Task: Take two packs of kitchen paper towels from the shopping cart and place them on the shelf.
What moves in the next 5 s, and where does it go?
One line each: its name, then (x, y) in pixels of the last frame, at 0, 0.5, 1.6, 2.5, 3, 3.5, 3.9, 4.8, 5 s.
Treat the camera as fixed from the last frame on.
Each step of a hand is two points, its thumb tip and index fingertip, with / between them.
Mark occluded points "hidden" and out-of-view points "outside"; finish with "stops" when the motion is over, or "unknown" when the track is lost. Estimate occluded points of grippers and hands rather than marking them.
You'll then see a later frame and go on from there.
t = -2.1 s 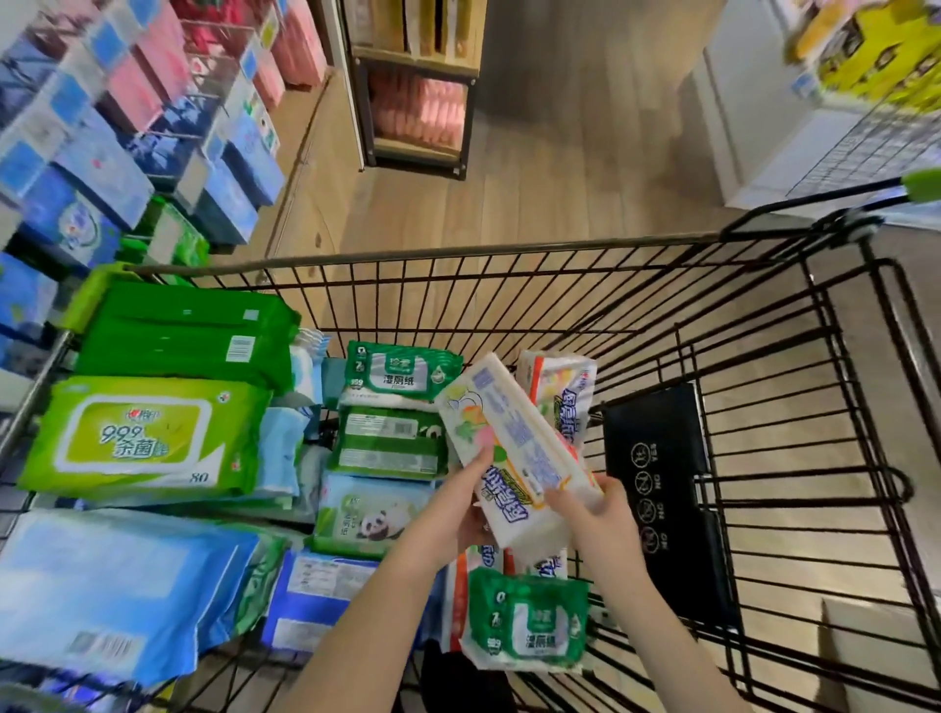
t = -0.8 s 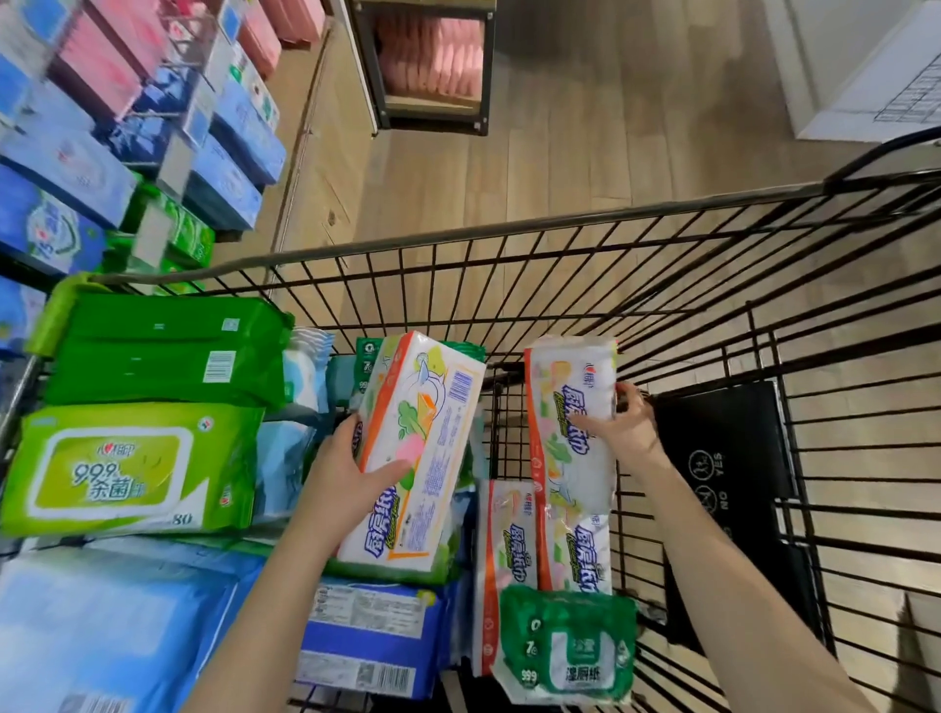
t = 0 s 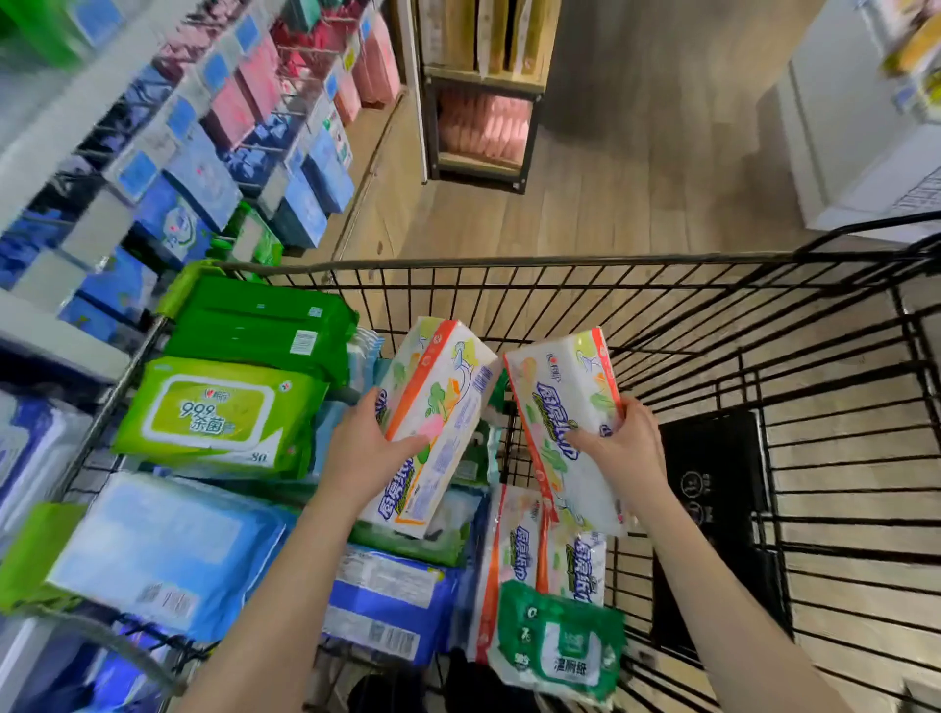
white and orange kitchen paper towel pack: (426, 423) (267, 449) hidden hidden hidden hidden hidden hidden hidden
white and orange kitchen paper towel pack: (570, 431) (505, 411) hidden hidden hidden hidden hidden hidden hidden
left hand: (439, 438)/(398, 397) (277, 453)/(155, 381) unknown
right hand: (563, 435)/(604, 405) (508, 417)/(561, 359) unknown

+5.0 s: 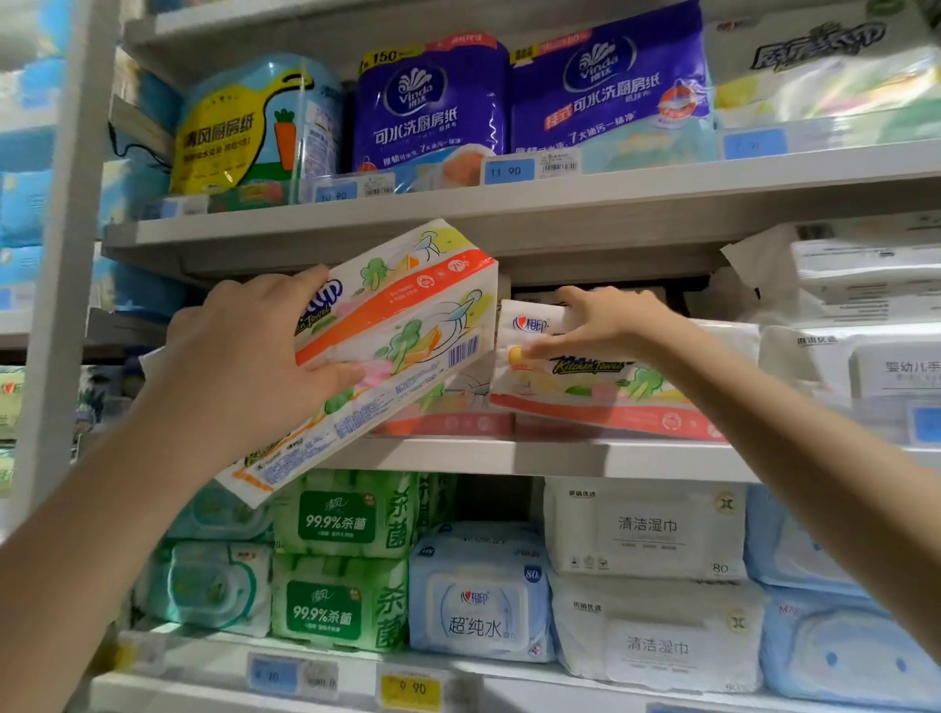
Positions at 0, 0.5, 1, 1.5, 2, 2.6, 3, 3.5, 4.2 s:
white and orange kitchen paper towel pack: (353, 357) (349, 372) (342, 378) (341, 373) (533, 245) (629, 262) (624, 265) stops
white and orange kitchen paper towel pack: (620, 370) (624, 382) (633, 382) stops
left hand: (386, 364)/(320, 258) (377, 382)/(315, 277) (376, 386)/(311, 283) (372, 374)/(326, 269) (530, 256)/(527, 141) (537, 275)/(477, 233) (531, 285)/(513, 305) (538, 289)/(523, 320) (542, 313)/(523, 311)
right hand: (522, 345)/(558, 319) (506, 375)/(533, 338) (525, 366)/(547, 335) (531, 361)/(543, 312) (612, 282)/(635, 211) (696, 286)/(713, 255) (690, 262)/(752, 259) (681, 287)/(747, 255) (687, 328)/(716, 322)

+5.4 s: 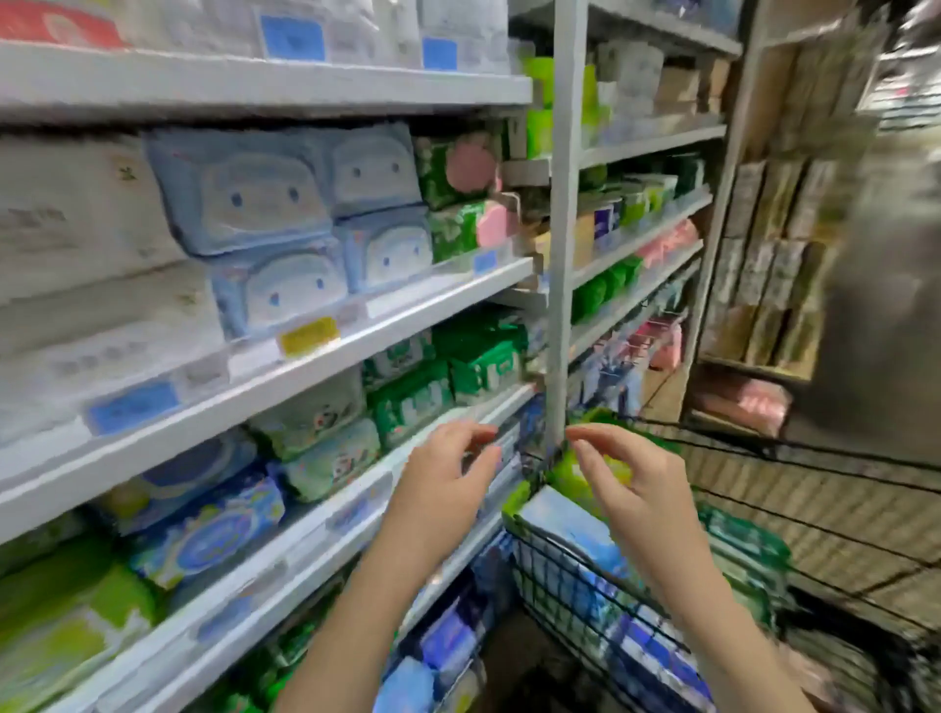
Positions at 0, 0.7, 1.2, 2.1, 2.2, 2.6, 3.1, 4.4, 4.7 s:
white and orange kitchen paper towel pack: hidden outside outside (813, 643) (814, 631) (793, 588) (759, 572) (757, 523) (753, 521)
left hand: (497, 442)/(503, 432) (807, 651)/(794, 651) (735, 637)/(743, 616) (802, 609)/(779, 552) (809, 605)/(799, 541) (788, 560)/(773, 530) (735, 540)/(720, 530) (741, 511)/(722, 468) (737, 509)/(714, 478)
right hand: (573, 444)/(558, 435) (873, 686)/(868, 688) (787, 695)/(835, 688) (818, 642)/(854, 609) (817, 634)/(847, 595) (828, 603)/(841, 594) outside outside outside

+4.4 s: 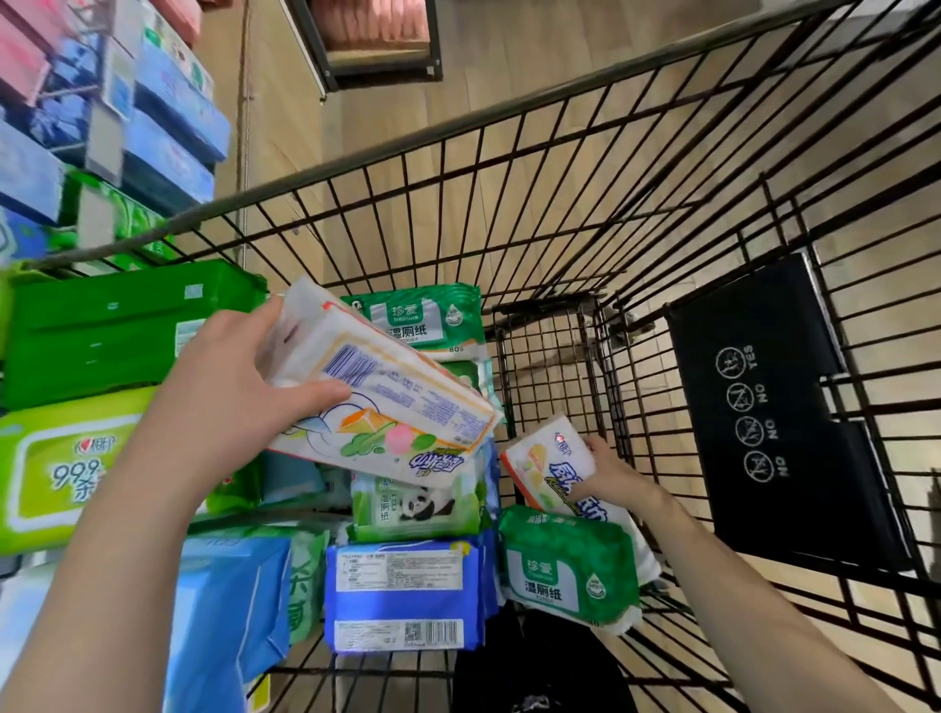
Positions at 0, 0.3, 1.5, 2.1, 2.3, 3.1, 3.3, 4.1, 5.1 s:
left hand: (349, 383)/(286, 289) (338, 393)/(279, 332) unknown
right hand: (569, 508)/(577, 450) (577, 515)/(583, 473) unknown

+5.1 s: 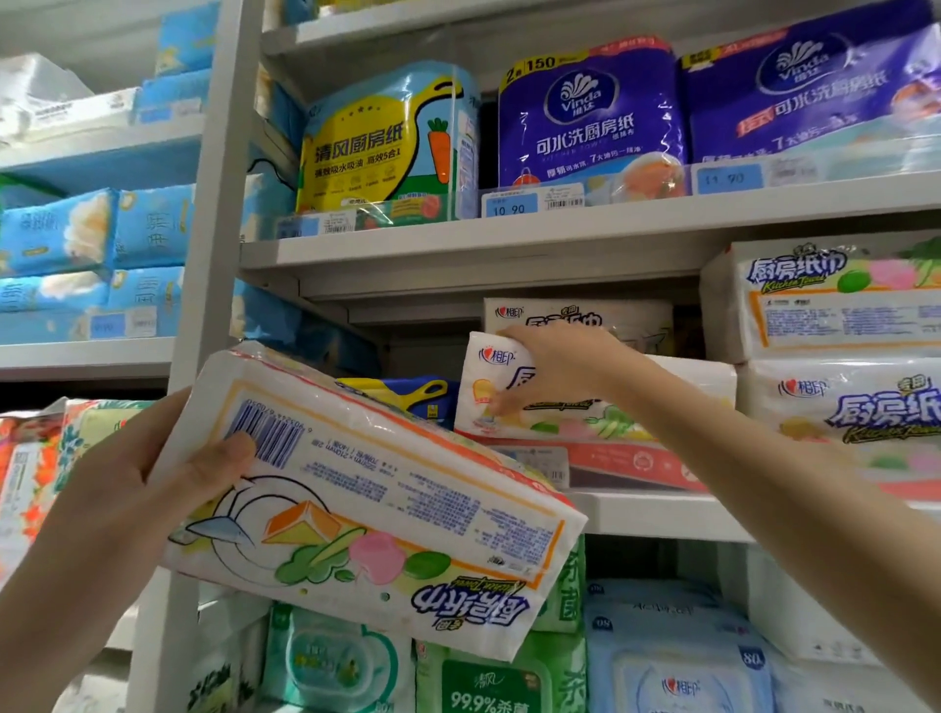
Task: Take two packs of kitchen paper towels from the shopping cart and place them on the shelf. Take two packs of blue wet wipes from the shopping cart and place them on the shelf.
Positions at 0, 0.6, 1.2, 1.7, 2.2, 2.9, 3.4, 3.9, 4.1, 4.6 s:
white and orange kitchen paper towel pack: (368, 500) (333, 509) (429, 330) (563, 301) (589, 306) (587, 311) stops
white and orange kitchen paper towel pack: (595, 404) (593, 429) stops
left hand: (227, 432)/(252, 389) (163, 459)/(205, 397) (287, 290)/(290, 287) (475, 260)/(471, 295) (512, 315)/(484, 312) (520, 343)/(488, 324) (503, 363)/(487, 336) (530, 428)/(522, 403) (607, 535)/(604, 495) outside
right hand: (486, 401)/(493, 333) (523, 395)/(526, 354) (580, 362)/(576, 318) (672, 306)/(695, 271) (658, 343)/(697, 285) (655, 353)/(686, 291) (658, 377)/(681, 314) (675, 463)/(678, 414) (740, 575)/(729, 510) unknown

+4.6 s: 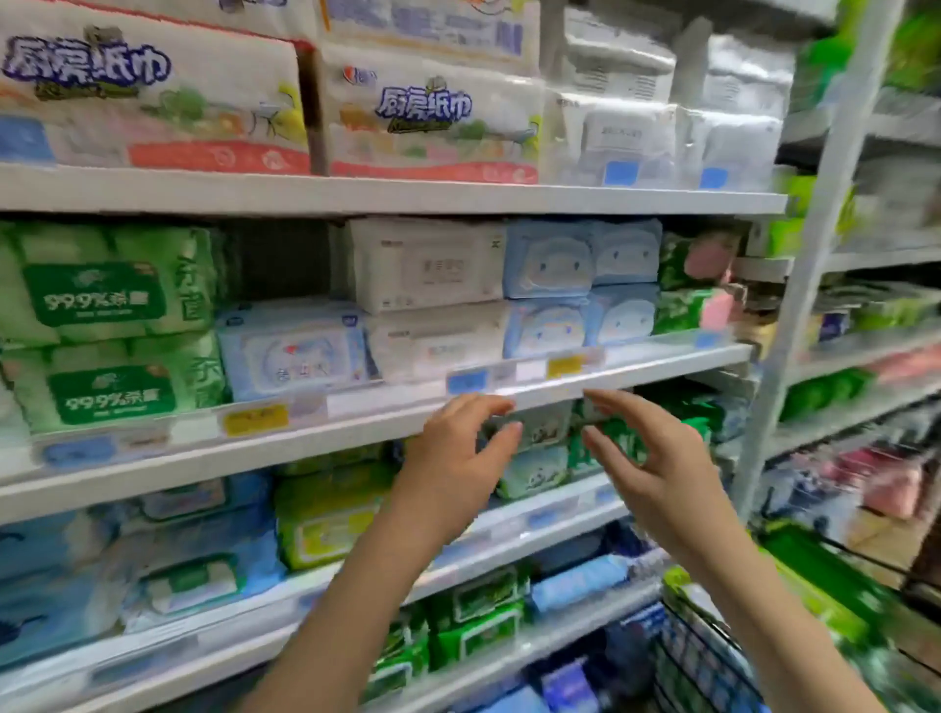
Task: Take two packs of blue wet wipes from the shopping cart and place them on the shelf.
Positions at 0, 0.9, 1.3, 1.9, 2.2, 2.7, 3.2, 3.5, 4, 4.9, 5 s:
light blue wet wipes pack: hidden (747, 634) (747, 634) (749, 638) (777, 633) (818, 547) (776, 559) (735, 538) (696, 537) (688, 503) (688, 496)
light blue wet wipes pack: hidden hidden hidden hidden hidden (806, 617) (806, 617) (806, 617) (775, 609) (821, 518) (829, 512)
left hand: (516, 418)/(518, 398) (762, 622)/(752, 604) (745, 631)/(735, 612) (734, 620)/(729, 608) (735, 592)/(732, 587) (785, 531)/(767, 518) (764, 536)/(744, 522) (727, 524)/(703, 507) (689, 524)/(670, 507) (676, 490)/(661, 474) (675, 483)/(660, 466)
right hand: (573, 428)/(574, 395) (830, 684)/(832, 682) (773, 650)/(813, 686) (762, 630)/(797, 673) (791, 626)/(833, 640) (857, 566)/(872, 539) (822, 578)/(815, 554) (788, 675)/(807, 712) (751, 666)/(782, 707) (812, 576)/(843, 572) (822, 563)/(848, 557)

